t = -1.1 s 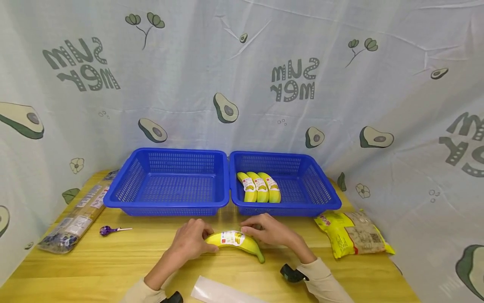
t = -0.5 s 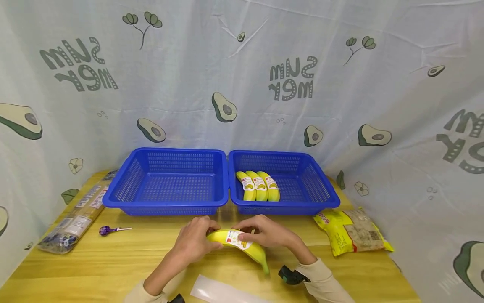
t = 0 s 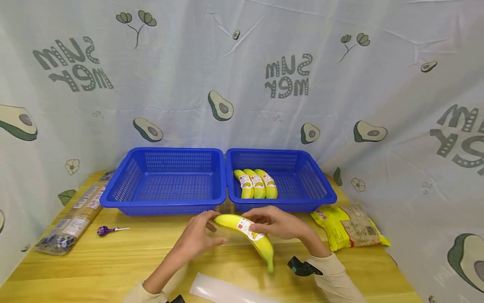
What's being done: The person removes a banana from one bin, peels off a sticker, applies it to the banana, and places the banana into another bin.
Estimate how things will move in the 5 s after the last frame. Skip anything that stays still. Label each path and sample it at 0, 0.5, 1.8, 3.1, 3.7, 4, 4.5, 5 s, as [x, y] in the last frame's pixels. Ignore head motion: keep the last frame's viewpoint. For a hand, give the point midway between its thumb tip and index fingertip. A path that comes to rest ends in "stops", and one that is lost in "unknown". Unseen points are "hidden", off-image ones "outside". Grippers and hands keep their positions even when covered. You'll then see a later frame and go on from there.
yellow banana with sticker: [250, 231] [261, 216] [273, 178] [278, 168] [278, 172] [278, 176] [278, 178] hidden
left hand: [232, 231] [243, 219] [242, 201] stops
right hand: [255, 224] [265, 206] [281, 170] [287, 161] [287, 167] [287, 171] [288, 176] unknown

